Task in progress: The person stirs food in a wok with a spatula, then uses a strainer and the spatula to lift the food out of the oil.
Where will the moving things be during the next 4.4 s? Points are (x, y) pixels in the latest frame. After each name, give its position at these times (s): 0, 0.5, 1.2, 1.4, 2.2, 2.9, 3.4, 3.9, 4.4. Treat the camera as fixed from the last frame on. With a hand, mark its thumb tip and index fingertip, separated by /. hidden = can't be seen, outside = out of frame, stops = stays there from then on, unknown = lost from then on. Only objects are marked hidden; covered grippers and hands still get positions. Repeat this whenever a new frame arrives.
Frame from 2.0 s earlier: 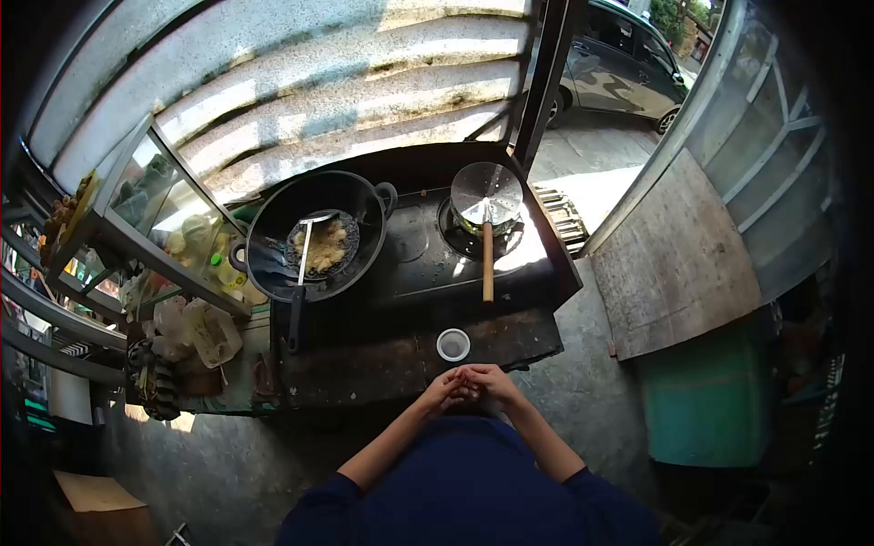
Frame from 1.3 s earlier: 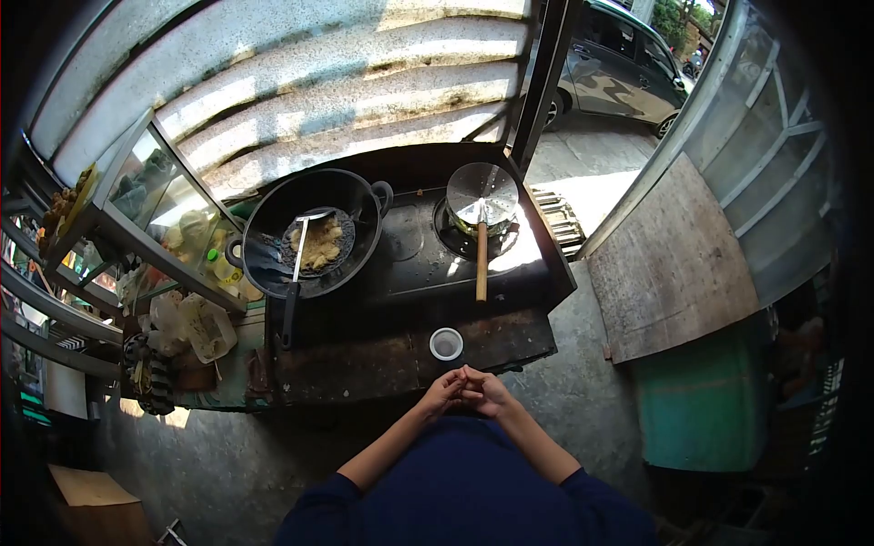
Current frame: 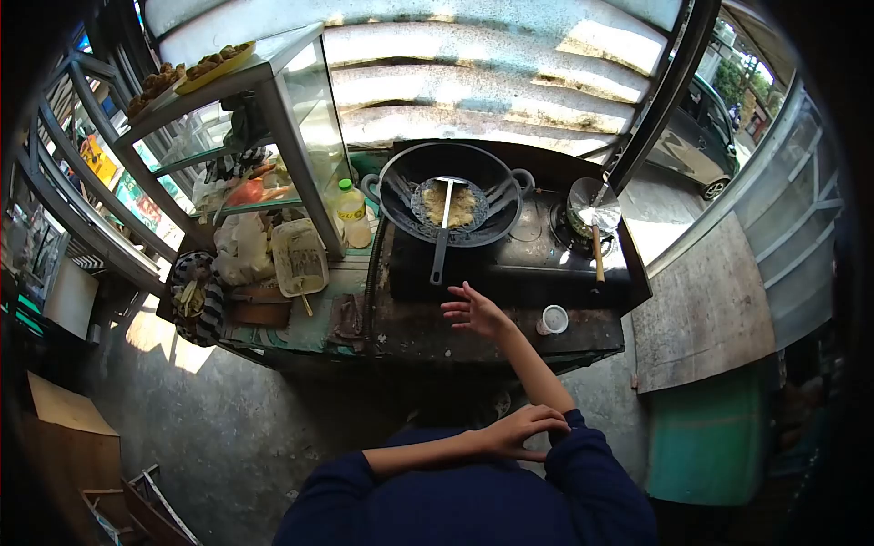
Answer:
metal spatula with black handle: (444, 224) (470, 209) (523, 216) (518, 226) (465, 200) (507, 217) (500, 204) (506, 204) (473, 216)
left hand: (547, 458)/(569, 427) (353, 427)/(347, 421) (362, 413)/(359, 413) (351, 403)/(349, 403) (345, 392)/(337, 391) stops
right hand: (468, 285)/(451, 292) (472, 250)/(489, 232) (563, 243)/(568, 227) (557, 246)/(560, 228) (492, 225)/(493, 208) (547, 243)/(547, 225) (531, 230)/(534, 211) (532, 223)/(532, 229) (514, 234)/(513, 242)

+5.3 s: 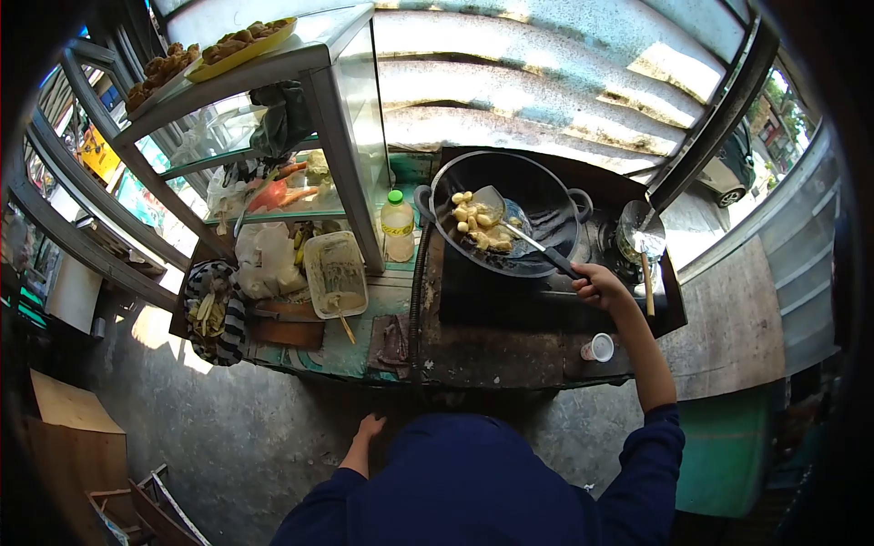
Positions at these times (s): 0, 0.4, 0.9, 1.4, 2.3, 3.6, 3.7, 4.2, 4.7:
metal spatula with black handle: (527, 240) (542, 239) (555, 253) (541, 237) (529, 243) (536, 231) (546, 225) (556, 253) (546, 225)
right hand: (575, 263)/(573, 272) (599, 274)/(594, 282) (598, 279)/(603, 287) (597, 273)/(592, 280) (583, 271)/(573, 278) (593, 265)/(586, 271) (601, 264)/(594, 269) (600, 277)/(594, 285) (601, 264)/(597, 271)

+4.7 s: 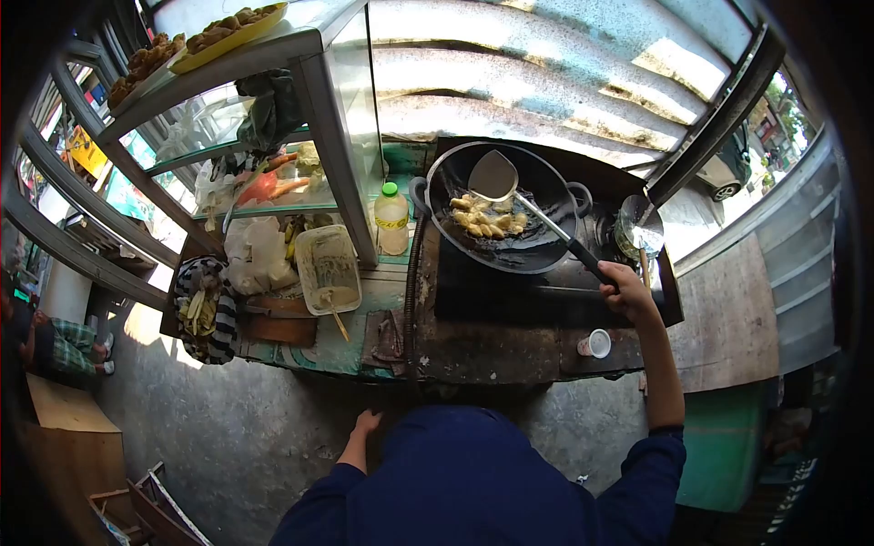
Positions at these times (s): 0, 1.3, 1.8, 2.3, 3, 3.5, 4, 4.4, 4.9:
metal spatula with black handle: (548, 222) (564, 216) (534, 256) (546, 227) (530, 249) (585, 228) (542, 261) (568, 236) (540, 251)
left hand: (383, 414)/(372, 410) (378, 411)/(367, 408) (380, 412)/(368, 408) (379, 414)/(369, 410) (378, 415)/(367, 411) (383, 414)/(373, 410) (385, 427)/(380, 426) stops
right hand: (604, 264)/(599, 271) (600, 257)/(596, 265) (586, 280)/(575, 289) (590, 270)/(587, 280) (585, 281)/(576, 290) (616, 275)/(615, 284) (594, 291)/(589, 300) (607, 277)/(604, 285) (586, 270)/(580, 280)

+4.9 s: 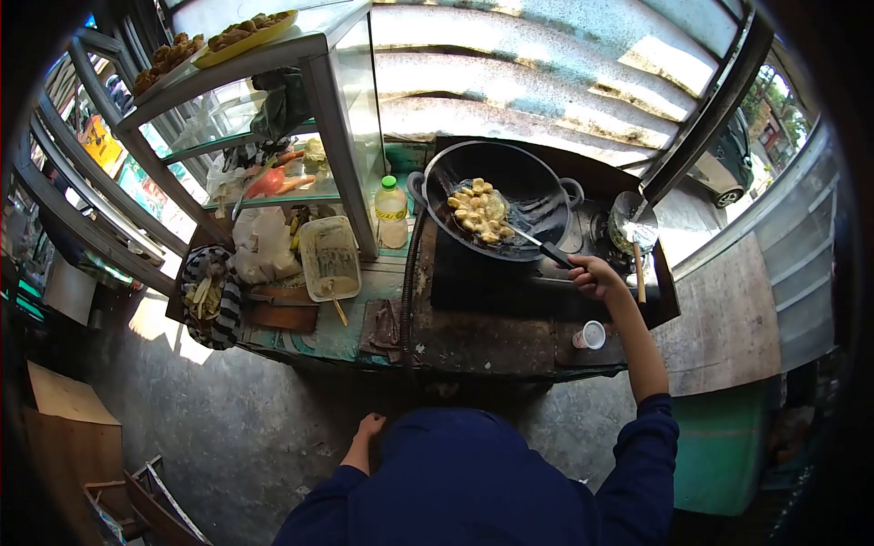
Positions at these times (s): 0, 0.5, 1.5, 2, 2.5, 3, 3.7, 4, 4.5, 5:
metal spatula with black handle: (529, 238) (552, 205) (544, 209) (545, 245) (532, 230) (555, 232) (536, 225) (563, 218) (543, 231) (531, 219)
right hand: (574, 255)/(569, 264) (589, 244)/(585, 253) (588, 248)/(586, 255) (589, 268)/(582, 276) (576, 265)/(573, 275) (588, 260)/(581, 269) (584, 259)/(578, 265) (592, 253)/(588, 260) (585, 257)/(572, 266) (575, 256)/(569, 262)

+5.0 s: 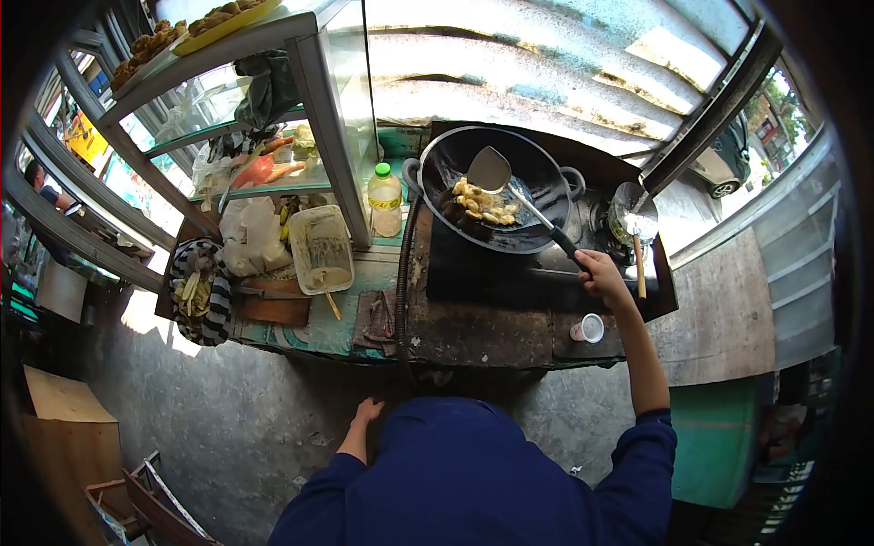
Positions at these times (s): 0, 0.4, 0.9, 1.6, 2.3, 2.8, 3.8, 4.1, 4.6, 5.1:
metal spatula with black handle: (534, 212) (536, 207) (543, 214) (555, 220) (560, 203) (557, 214) (553, 202) (550, 213) (560, 203) (544, 211)
right hand: (579, 252)/(572, 257) (577, 257)/(574, 267) (586, 259)/(581, 267) (599, 254)/(594, 262) (591, 242)/(588, 249) (599, 248)/(598, 256) (589, 242)/(586, 248) (592, 242)/(585, 249) (592, 241)/(588, 245) (592, 245)/(583, 251)

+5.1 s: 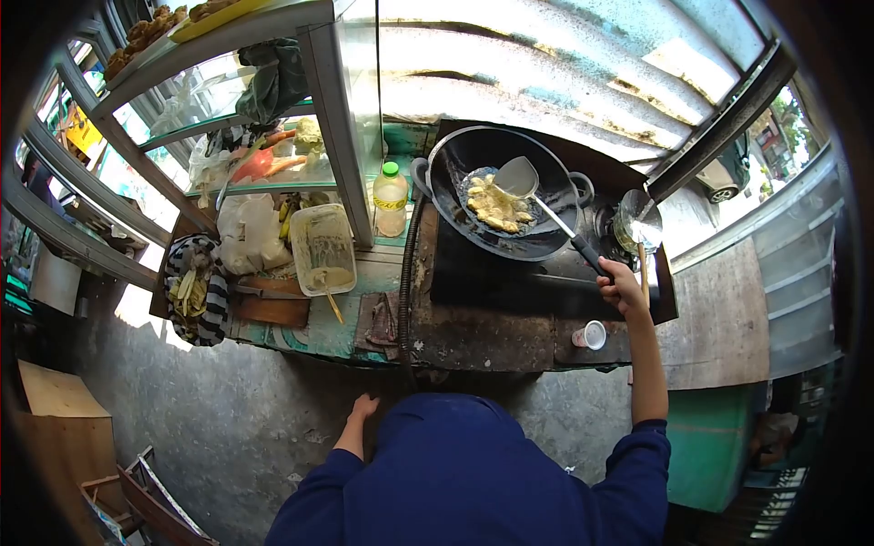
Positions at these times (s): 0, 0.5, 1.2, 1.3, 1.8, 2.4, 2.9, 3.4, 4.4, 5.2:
metal spatula with black handle: (557, 220) (560, 217) (560, 217) (555, 210) (563, 196) (571, 228) (561, 246) (586, 219) (582, 239) (542, 228)
right hand: (604, 257)/(594, 262) (605, 251)/(594, 256) (603, 245)/(599, 257) (599, 242)/(596, 254) (595, 237)/(588, 241) (615, 264)/(610, 271) (614, 285)/(610, 289) (617, 266)/(616, 271) (639, 290)/(641, 271) (591, 272)/(593, 255)

